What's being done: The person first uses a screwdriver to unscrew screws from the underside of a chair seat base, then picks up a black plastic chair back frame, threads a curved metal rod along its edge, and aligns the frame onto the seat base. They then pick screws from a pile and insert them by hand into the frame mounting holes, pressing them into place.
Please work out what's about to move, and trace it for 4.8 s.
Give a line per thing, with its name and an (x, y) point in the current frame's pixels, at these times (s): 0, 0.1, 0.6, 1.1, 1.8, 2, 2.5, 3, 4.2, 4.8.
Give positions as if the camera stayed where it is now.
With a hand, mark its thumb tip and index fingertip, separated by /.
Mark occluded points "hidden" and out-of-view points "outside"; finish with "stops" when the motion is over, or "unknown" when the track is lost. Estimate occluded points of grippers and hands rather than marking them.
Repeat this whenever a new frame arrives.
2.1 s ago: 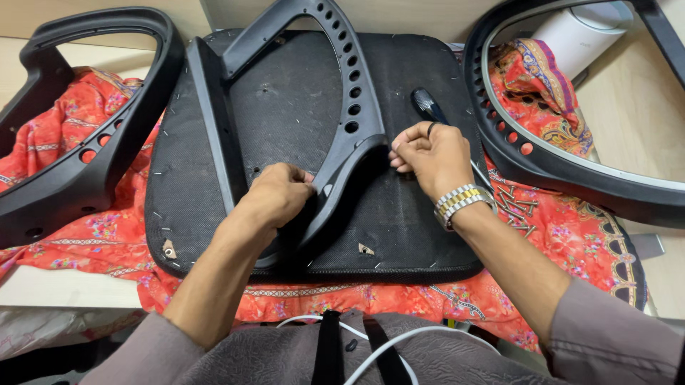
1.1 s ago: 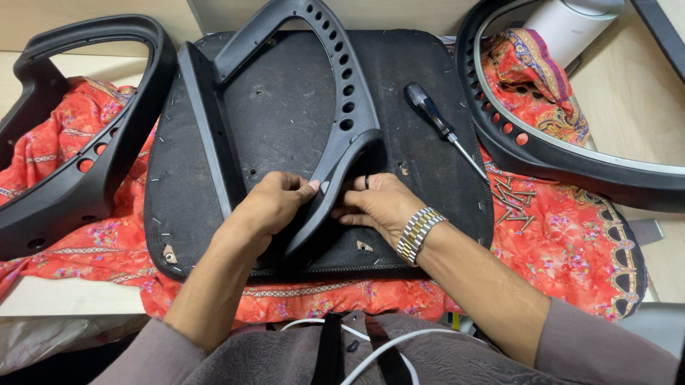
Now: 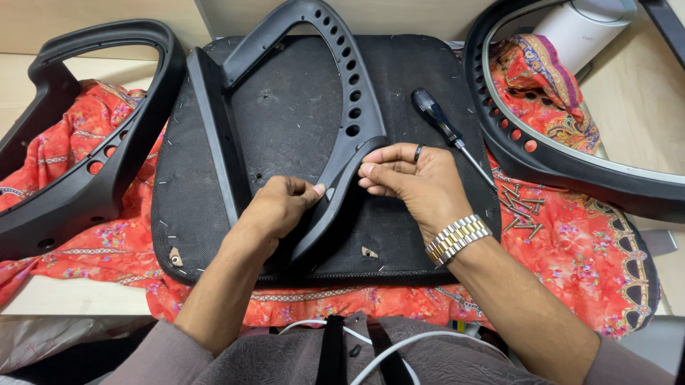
right hand: (369, 166)/(369, 161) (369, 165)/(369, 160) (360, 171)/(363, 169) (352, 163)/(353, 157) (307, 179)/(305, 172) (306, 178)/(304, 171) (305, 175)/(308, 171) (310, 176)/(316, 177) (309, 182)/(312, 176) (305, 183)/(312, 176)

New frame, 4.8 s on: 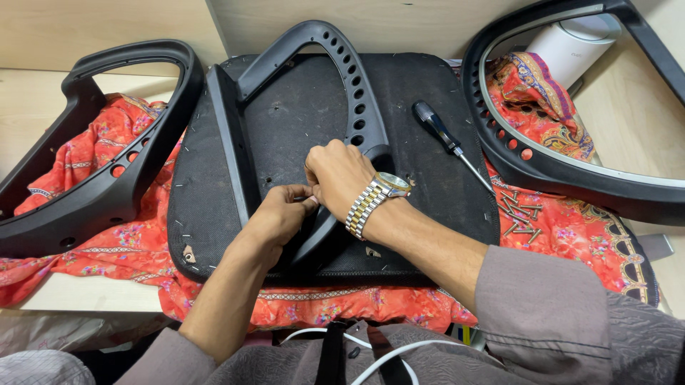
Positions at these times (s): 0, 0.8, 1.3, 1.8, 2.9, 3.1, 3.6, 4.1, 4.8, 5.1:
black plastic chair frame with round holes: (359, 133) (359, 133) (360, 131) (359, 131) (360, 130) (362, 132) (362, 131) (362, 130) (346, 137) (341, 117)
left hand: (318, 198)/(324, 200) (319, 198)/(325, 202) (319, 198)/(327, 202) (319, 201)/(326, 201) (317, 198)/(324, 200) (318, 198)/(326, 202) (319, 197)/(329, 197) (319, 198)/(327, 196) (291, 200)/(288, 190) (272, 205)/(272, 191)
right hand: (312, 187)/(318, 180) (314, 188)/(320, 182) (315, 186)/(323, 184) (314, 190)/(322, 179) (316, 184)/(320, 179) (316, 181)/(324, 183) (320, 188)/(323, 181) (317, 185)/(319, 180) (289, 186)/(282, 176) (292, 177)/(288, 171)

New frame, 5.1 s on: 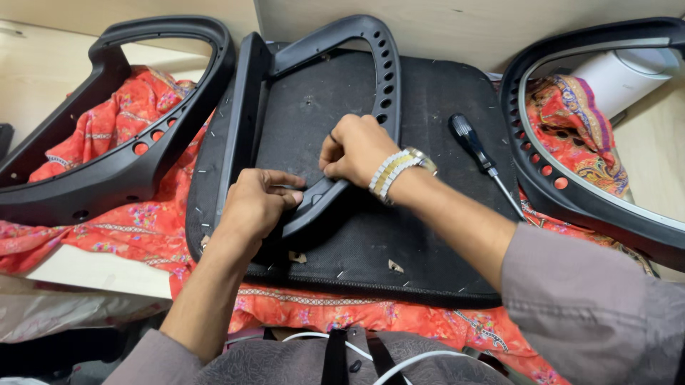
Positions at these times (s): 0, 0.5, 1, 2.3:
black plastic chair frame with round holes: (383, 115) (381, 121) (376, 138) (370, 132)
left hand: (300, 197)/(301, 183) (296, 201)/(294, 179) (294, 210)/(294, 198) (287, 205)/(289, 196)
right hand: (325, 171)/(321, 165) (331, 167)/(329, 163) (309, 185)/(322, 169) (379, 152)/(377, 148)

